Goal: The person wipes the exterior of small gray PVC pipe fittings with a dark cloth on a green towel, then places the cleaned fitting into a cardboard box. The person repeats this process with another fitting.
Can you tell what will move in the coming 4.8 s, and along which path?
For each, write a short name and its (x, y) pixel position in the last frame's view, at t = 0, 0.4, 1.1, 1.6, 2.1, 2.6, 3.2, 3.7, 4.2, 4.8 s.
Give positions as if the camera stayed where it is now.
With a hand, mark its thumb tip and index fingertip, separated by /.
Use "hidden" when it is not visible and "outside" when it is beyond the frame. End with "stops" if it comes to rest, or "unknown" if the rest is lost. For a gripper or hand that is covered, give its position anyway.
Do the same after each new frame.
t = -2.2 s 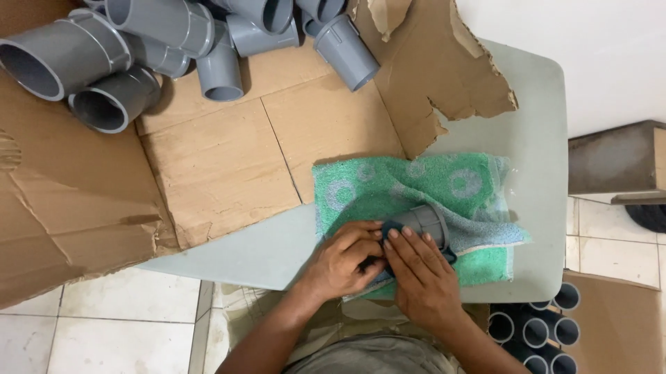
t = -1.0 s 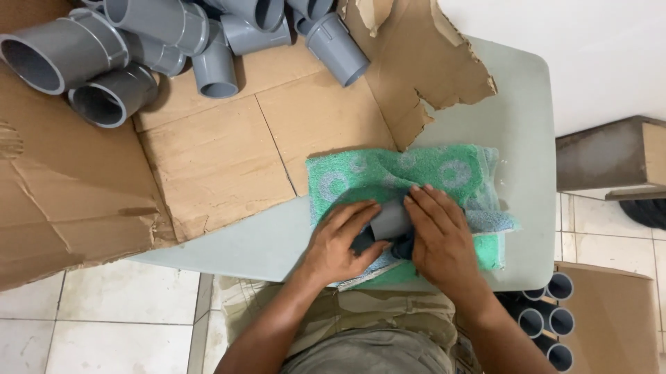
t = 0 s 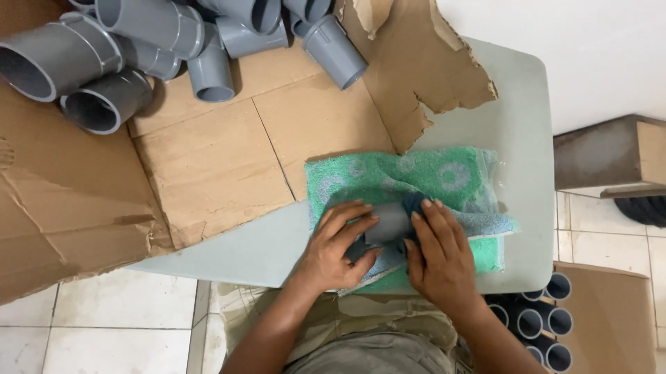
dark blue wiping cloth: (416, 217) (421, 243) (404, 226) (413, 221) (418, 219) (423, 235) (400, 237) (413, 224) (413, 220) (427, 247)
right hand: (409, 241)/(414, 216) (408, 274)/(404, 248) (389, 261)/(378, 231) (409, 254)/(398, 225) (429, 246)/(413, 223) (417, 271)/(407, 239) (405, 268)/(376, 245) (402, 258)/(403, 228) (410, 246)/(411, 211) (423, 275)/(416, 247)

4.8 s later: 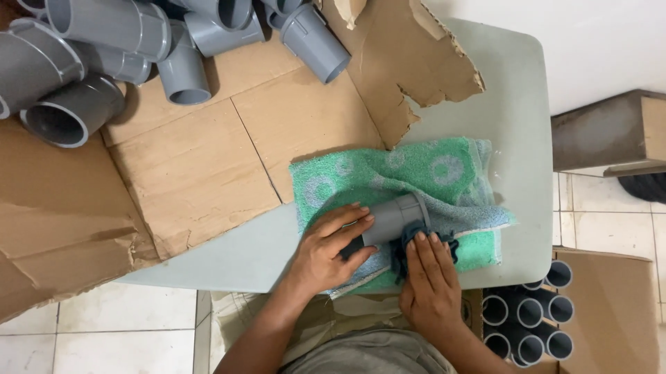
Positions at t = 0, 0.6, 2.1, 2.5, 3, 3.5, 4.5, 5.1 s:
dark blue wiping cloth: (420, 245) (398, 238) (383, 226) (392, 229) (396, 236) (400, 243) (389, 241) (398, 225)
left hand: (377, 249)/(371, 221) (362, 250)/(361, 210) (370, 256)/(368, 241) (375, 256)/(369, 235) (367, 253)/(360, 216) (368, 250)/(370, 227) (370, 258)/(368, 221) (368, 255)/(363, 222)
right hand: (417, 274)/(409, 245) (384, 269)/(359, 242) (375, 260)/(370, 224) (394, 248)/(388, 218) (365, 270)/(370, 234) (408, 261)/(402, 231) (400, 270)/(382, 242) (390, 252)/(391, 222)

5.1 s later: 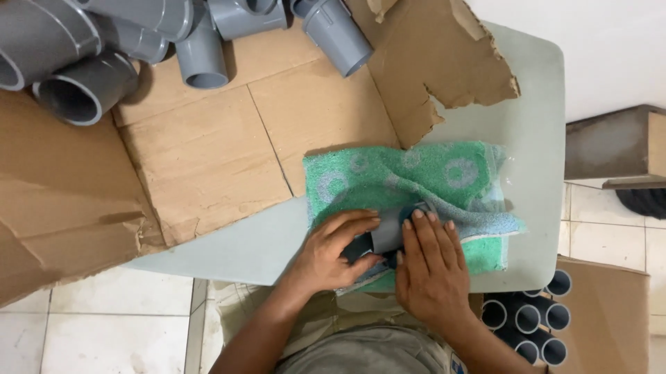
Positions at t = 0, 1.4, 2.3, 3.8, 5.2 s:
dark blue wiping cloth: (413, 228) (411, 237) (402, 224) (406, 233) (416, 256)
left hand: (379, 256)/(378, 222) (389, 262)/(383, 249) (382, 246)/(380, 246) (372, 245)/(371, 227) (380, 253)/(380, 236)
right hand: (403, 254)/(406, 223) (386, 283)/(403, 236) (398, 246)/(397, 220) (384, 254)/(371, 228) (434, 269)/(422, 249)

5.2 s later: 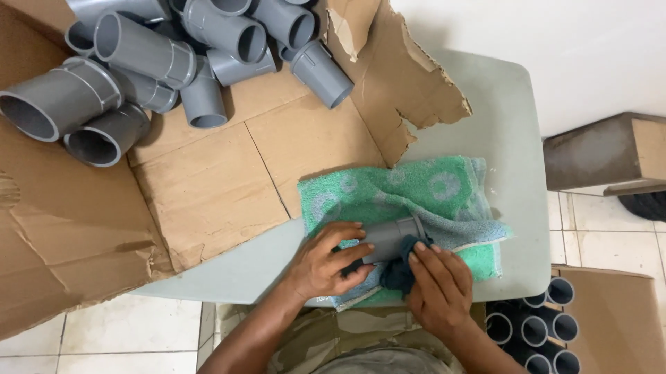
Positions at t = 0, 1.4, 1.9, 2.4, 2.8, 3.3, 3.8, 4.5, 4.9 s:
dark blue wiping cloth: (404, 265) (401, 244) (392, 239) (393, 255) (398, 251) (401, 242) (398, 245) (396, 250) (397, 251)
right hand: (421, 276)/(409, 257) (369, 274)/(396, 231) (371, 270)/(383, 222) (372, 293)/(387, 249) (356, 280)/(394, 234) (378, 260)/(407, 215) (377, 276)/(397, 226) (368, 275)/(392, 226) (368, 294)/(397, 252)

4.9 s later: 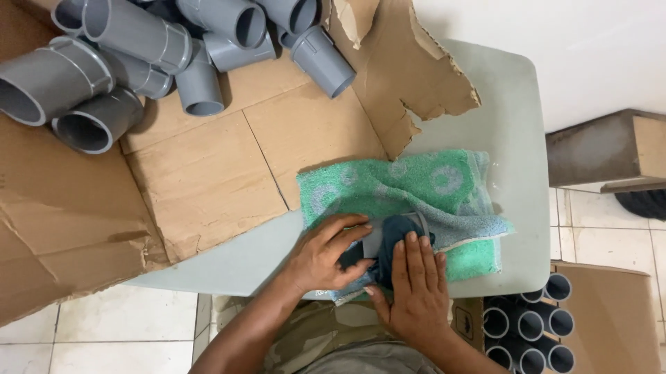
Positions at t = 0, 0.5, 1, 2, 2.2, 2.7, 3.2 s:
dark blue wiping cloth: (399, 244) (400, 248) (396, 231) (390, 224) (388, 240) (393, 242) (394, 239)
right hand: (368, 288)/(399, 245) (368, 292)/(403, 245) (362, 274)/(395, 224) (358, 262)/(370, 219) (384, 266)/(369, 243) (376, 264)/(370, 239) (379, 260)/(370, 233)

